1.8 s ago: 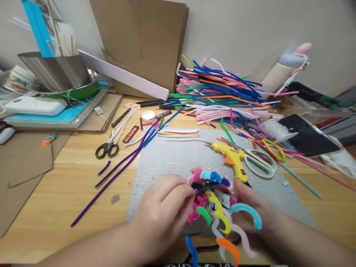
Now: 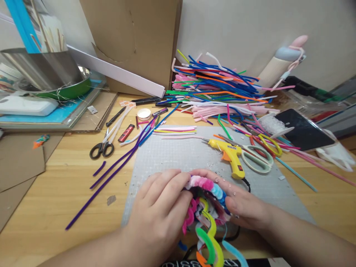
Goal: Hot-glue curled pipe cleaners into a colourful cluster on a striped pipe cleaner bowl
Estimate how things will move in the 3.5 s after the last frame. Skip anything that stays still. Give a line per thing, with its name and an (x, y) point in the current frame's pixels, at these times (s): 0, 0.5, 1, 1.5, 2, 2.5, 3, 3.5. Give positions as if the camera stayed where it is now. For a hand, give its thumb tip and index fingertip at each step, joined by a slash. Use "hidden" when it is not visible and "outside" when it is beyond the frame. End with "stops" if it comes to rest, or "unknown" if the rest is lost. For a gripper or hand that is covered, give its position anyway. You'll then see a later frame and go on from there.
left hand: (186, 203)/(193, 196) (183, 201)/(193, 196) (186, 204)/(194, 198) (186, 204)/(195, 197) (185, 196)/(191, 190) stops
right hand: (227, 201)/(193, 177) (229, 211)/(192, 180) (229, 213)/(191, 181) (231, 215)/(193, 182) (217, 193)/(189, 177) stops

